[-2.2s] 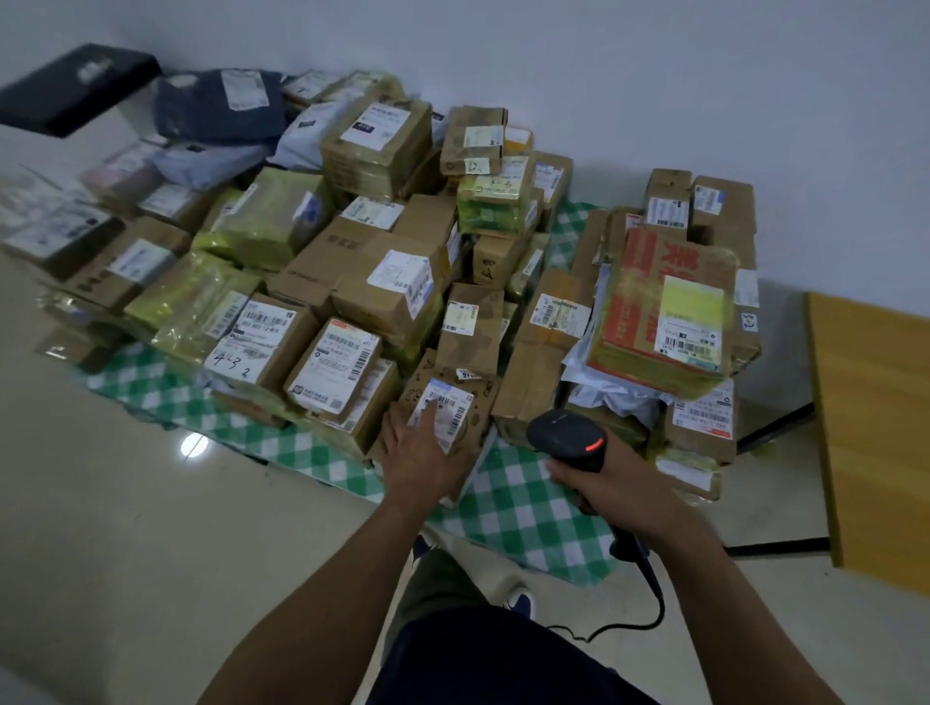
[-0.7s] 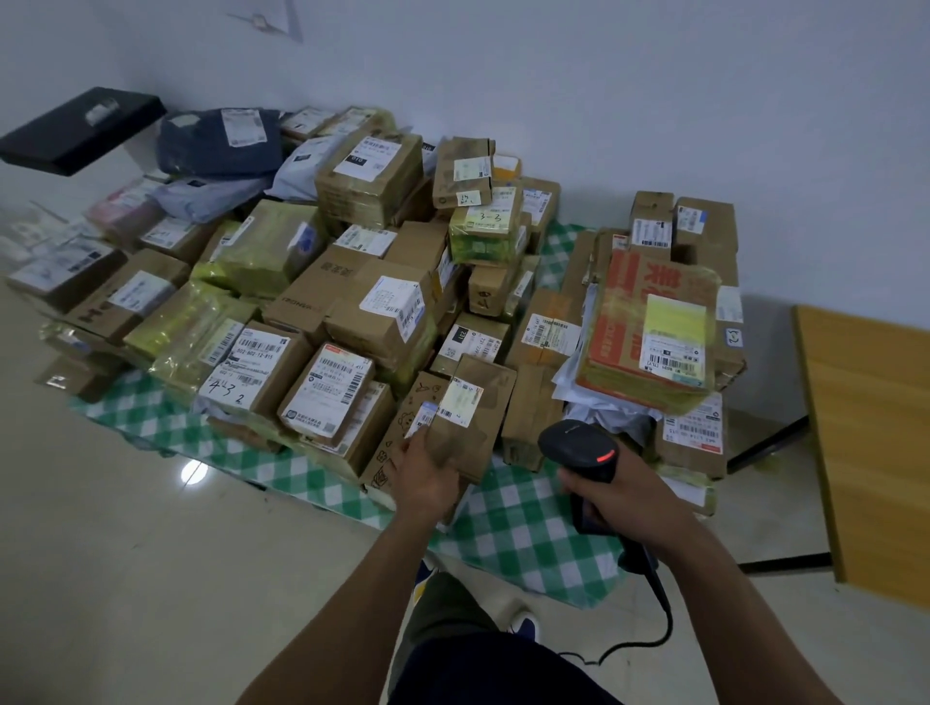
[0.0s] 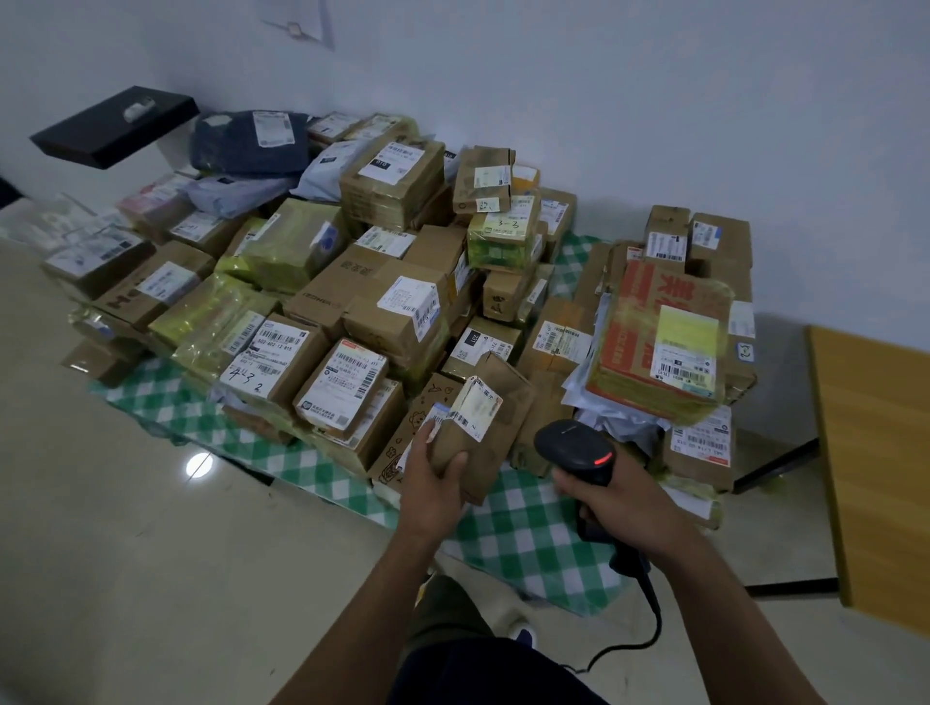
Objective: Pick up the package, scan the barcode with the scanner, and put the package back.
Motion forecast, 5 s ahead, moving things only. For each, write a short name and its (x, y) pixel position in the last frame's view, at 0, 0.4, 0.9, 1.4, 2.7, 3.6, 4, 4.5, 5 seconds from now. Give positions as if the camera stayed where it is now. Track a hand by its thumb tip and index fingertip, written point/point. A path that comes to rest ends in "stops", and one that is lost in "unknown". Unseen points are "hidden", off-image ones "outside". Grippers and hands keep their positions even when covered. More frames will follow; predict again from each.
black barcode scanner: (577, 451) (561, 435) (556, 409) (549, 409) (607, 365) (597, 379) (523, 394) (509, 411) (520, 401)
small brown box with pale label: (482, 423) (488, 402) (467, 395) (448, 383) (534, 293) (556, 318) stops
flat doodle-patterned box: (411, 440) (411, 440) (411, 440) (411, 440) (411, 440) (411, 440) (441, 425) (437, 432) (428, 426)
left hand: (463, 451)/(434, 420) (456, 434)/(442, 400) (443, 360)/(432, 338) (435, 336)/(445, 304) (505, 316)/(492, 299) (531, 397)/(529, 368) (461, 451)/(433, 390) (463, 454)/(406, 398) (452, 449)/(407, 398)
right hand: (554, 471)/(556, 445) (538, 459)/(545, 409) (535, 439)/(545, 385) (529, 444)/(534, 387) (583, 385)/(596, 349) (569, 394)/(583, 383) (502, 411)/(516, 381) (491, 427)/(499, 404) (496, 411)/(513, 390)

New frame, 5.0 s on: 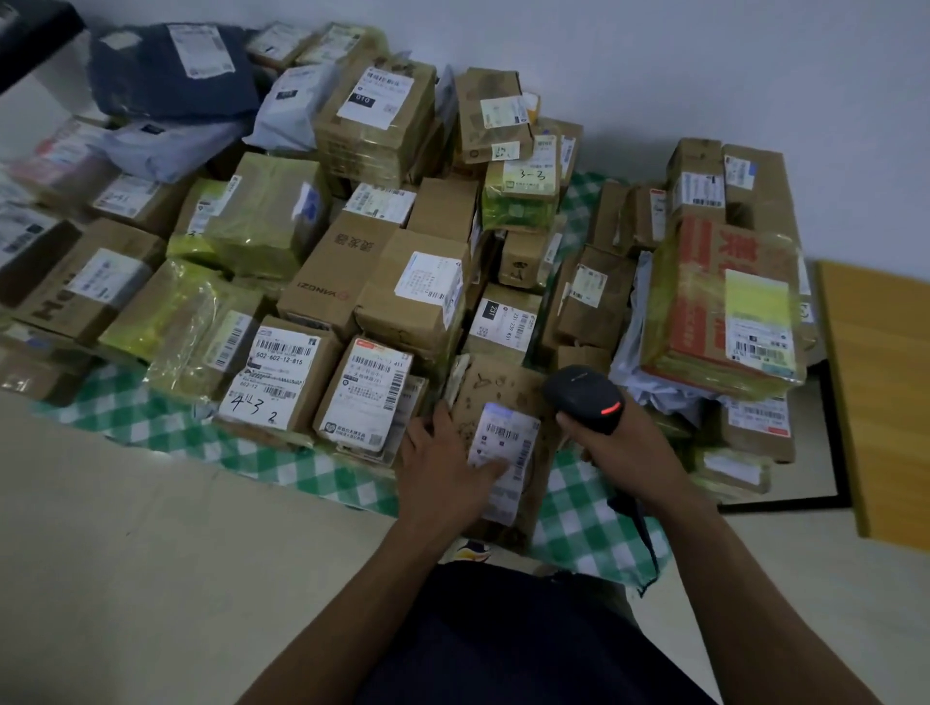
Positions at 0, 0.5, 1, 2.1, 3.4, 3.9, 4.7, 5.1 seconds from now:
black barcode scanner: (584, 398) (646, 340) (679, 301) (666, 309) (743, 246) (637, 405) (588, 399) (621, 425)
flat doodle-patterned box: (498, 451) (545, 383) (568, 326) (561, 267) (604, 258) (532, 420) (487, 501) (480, 513)
brown box with large white label: (583, 359) (583, 359) (583, 359) (583, 359) (583, 359) (567, 372) (550, 387) (576, 415)
left hand: (509, 457)/(444, 400) (541, 400)/(488, 332) (551, 372)/(505, 288) (557, 311)/(496, 231) (572, 282)/(544, 217) (515, 457)/(474, 383) (481, 528)/(433, 459) (462, 529)/(435, 483)
right hand: (559, 414)/(571, 384) (611, 353)/(637, 317) (634, 320)/(668, 285) (631, 327)/(637, 306) (704, 259)/(726, 232) (605, 434)/(616, 389) (561, 428)/(583, 405) (596, 454)/(620, 428)

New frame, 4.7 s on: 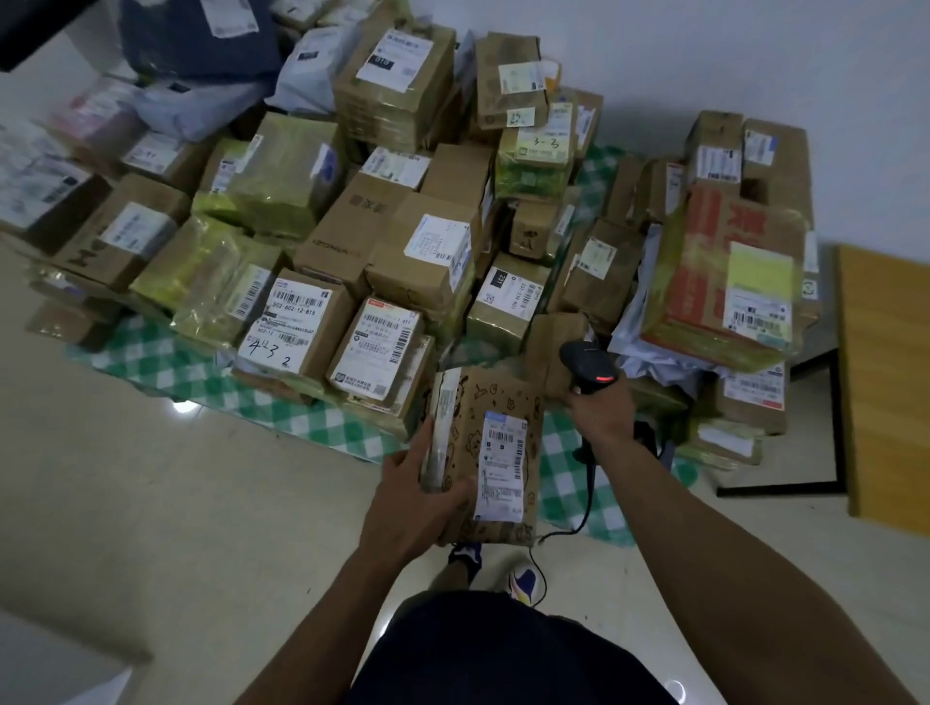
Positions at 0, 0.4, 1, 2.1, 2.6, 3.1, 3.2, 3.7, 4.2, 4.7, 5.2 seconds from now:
black barcode scanner: (589, 366) (620, 393) (594, 380) (529, 395) (594, 412) (624, 395) (628, 390) (631, 361) (604, 366) (612, 358) (717, 275)
flat doodle-patterned box: (485, 455) (479, 467) (490, 435) (503, 479) (517, 481) (550, 457) stops
brown box with large white label: (552, 353) (576, 381) (557, 358) (491, 389) (524, 404) (565, 379) (567, 373) (574, 373) (572, 389) (572, 381) (581, 382)
yellow-taped box labeled 231: (509, 298) (509, 298) (509, 298) (509, 298) (509, 298) (509, 298) (509, 298) (514, 291) (518, 290) (536, 256) (623, 272)
left hand: (477, 476)/(436, 412) (460, 478)/(438, 437) (477, 457)/(465, 419) (465, 404)/(467, 382) (511, 435)/(505, 404) (552, 393)/(545, 364) (559, 383)/(545, 359) (521, 311)/(511, 289) (550, 315)/(503, 265) (569, 289)/(517, 230) (657, 318)/(583, 244)
right hand: (561, 393)/(584, 373) (593, 420)/(618, 396) (577, 400)/(598, 377) (512, 425)/(529, 382) (560, 429)/(579, 408) (596, 412)/(608, 398) (598, 407)/(614, 392) (601, 374)/(633, 358) (567, 396)/(618, 350) (584, 382)/(608, 352) (644, 309)/(697, 252)

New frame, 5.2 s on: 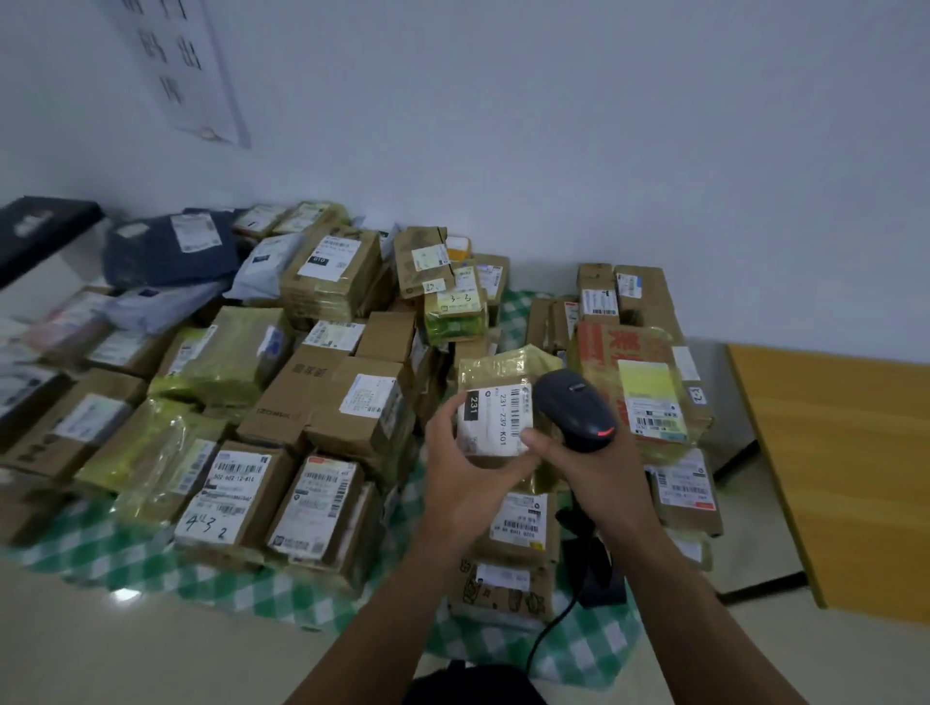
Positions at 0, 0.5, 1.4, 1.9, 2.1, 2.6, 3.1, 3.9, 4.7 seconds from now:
black barcode scanner: (574, 408) (610, 350) (558, 333) (571, 324) (595, 317) (582, 352) (538, 284) (545, 249) (567, 262)
yellow-taped box labeled 231: (504, 414) (522, 368) (482, 285) (489, 292) (517, 344) (530, 394) stops
brown taped box with small stickers: (423, 260) (423, 260) (423, 260) (423, 260) (423, 260) (423, 260) (423, 256) (468, 234) (494, 232)
left hand: (537, 450)/(473, 394) (498, 397)/(482, 342) (465, 272)/(465, 232) (473, 284)/(467, 246) (501, 336)/(491, 305) (518, 389)/(519, 380) (449, 267)/(420, 254) (445, 256)/(432, 228) (450, 252)/(454, 219)
right hand: (525, 444)/(556, 392) (565, 389)/(585, 351) (542, 354)/(559, 323) (557, 349)/(567, 324) (570, 341)/(579, 318) (564, 368)/(567, 347) (517, 298)/(523, 284) (515, 255)/(538, 255) (538, 282)/(565, 264)

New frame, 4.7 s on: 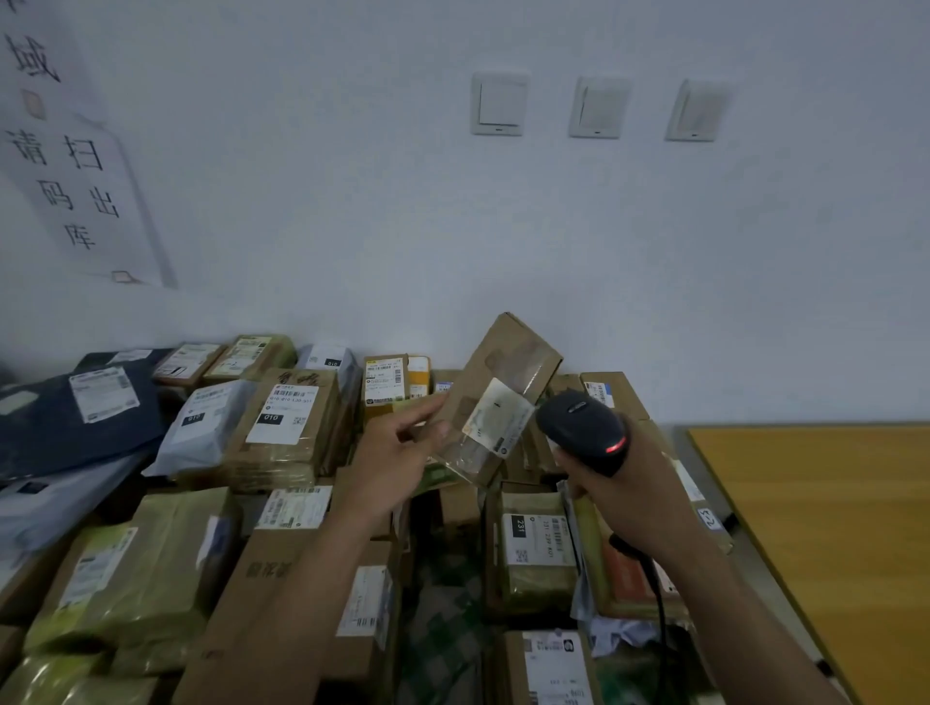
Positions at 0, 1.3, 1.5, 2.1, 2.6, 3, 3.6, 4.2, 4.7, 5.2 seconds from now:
black barcode scanner: (583, 429) (577, 449) (622, 453) (633, 485) (556, 462) (551, 465) (561, 424) (603, 420) (575, 468) (572, 467)
brown taped box with small stickers: (496, 400) (501, 384) (551, 371) (599, 395) (584, 394) stops
yellow-taped box marked 3-3: (438, 439) (438, 439) (438, 439) (438, 439) (435, 428) (448, 431) (485, 417) (505, 413) (475, 408) (471, 412)
left hand: (447, 424)/(447, 388) (468, 407)/(466, 376) (524, 414)/(518, 381) (573, 437)/(561, 416) (452, 435)/(418, 412) (473, 457)/(418, 435) (521, 450)/(473, 420) (521, 460)/(461, 404) (497, 448)/(432, 394) (484, 452)/(425, 401)
right hand: (556, 455)/(578, 428) (555, 477)/(568, 448) (605, 478)/(610, 461) (610, 501)/(620, 474) (539, 482)/(546, 460) (535, 483)/(540, 459) (536, 438)/(558, 417) (572, 440)/(596, 416) (559, 494)/(558, 469) (552, 493)/(551, 462)

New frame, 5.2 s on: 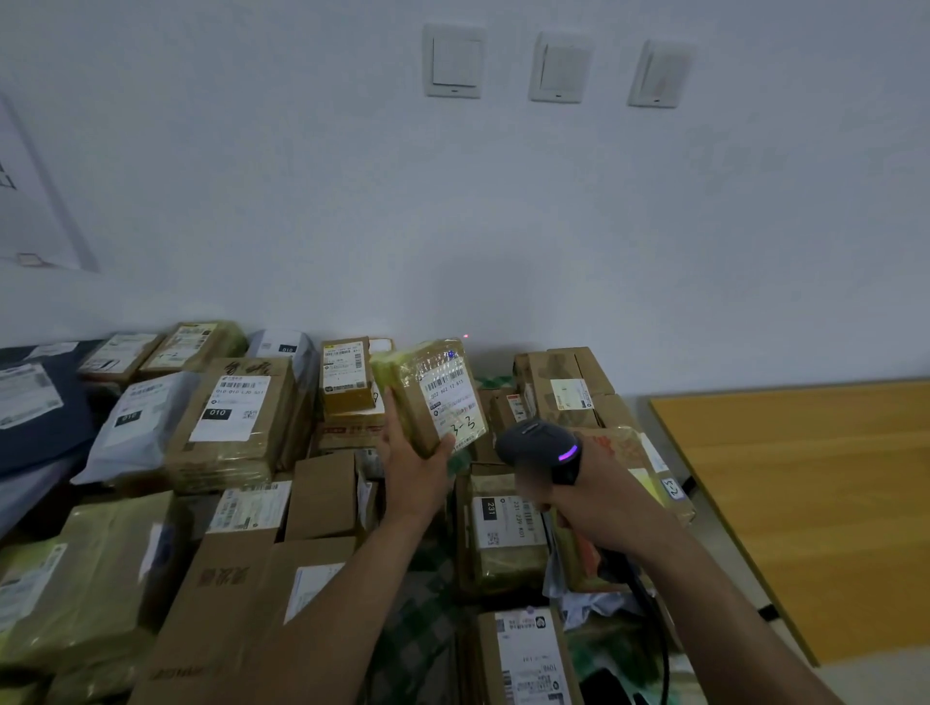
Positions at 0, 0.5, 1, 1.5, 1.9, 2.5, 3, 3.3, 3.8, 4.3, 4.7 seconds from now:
black barcode scanner: (541, 451) (573, 424) (567, 434) (512, 444) (517, 448) (531, 405) (541, 412) (532, 412) (517, 421) (518, 414) (541, 410)
yellow-taped box marked 3-3: (434, 398) (440, 387) (524, 496) (524, 511) stops
long narrow brown box: (428, 457) (428, 457) (428, 457) (414, 428) (407, 415) (457, 411) (445, 434) (442, 409) (418, 409) (416, 406) (446, 367)
left hand: (450, 438)/(386, 388) (453, 422)/(405, 382) (526, 530)/(500, 474) (454, 461)/(420, 457) (435, 472)/(405, 433) (490, 493)/(440, 425) (417, 442)/(425, 412) (404, 421)/(411, 394) (383, 425)/(385, 391) (383, 420)/(383, 390) (439, 400)/(433, 375)
right hand: (521, 479)/(519, 447) (551, 440)/(556, 427) (546, 452)/(552, 445) (491, 457)/(496, 441) (499, 462)/(502, 440) (503, 419)/(522, 389) (515, 435)/(531, 404) (507, 436)/(522, 410) (488, 442)/(501, 414) (493, 439)/(498, 408) (517, 428)/(525, 412)

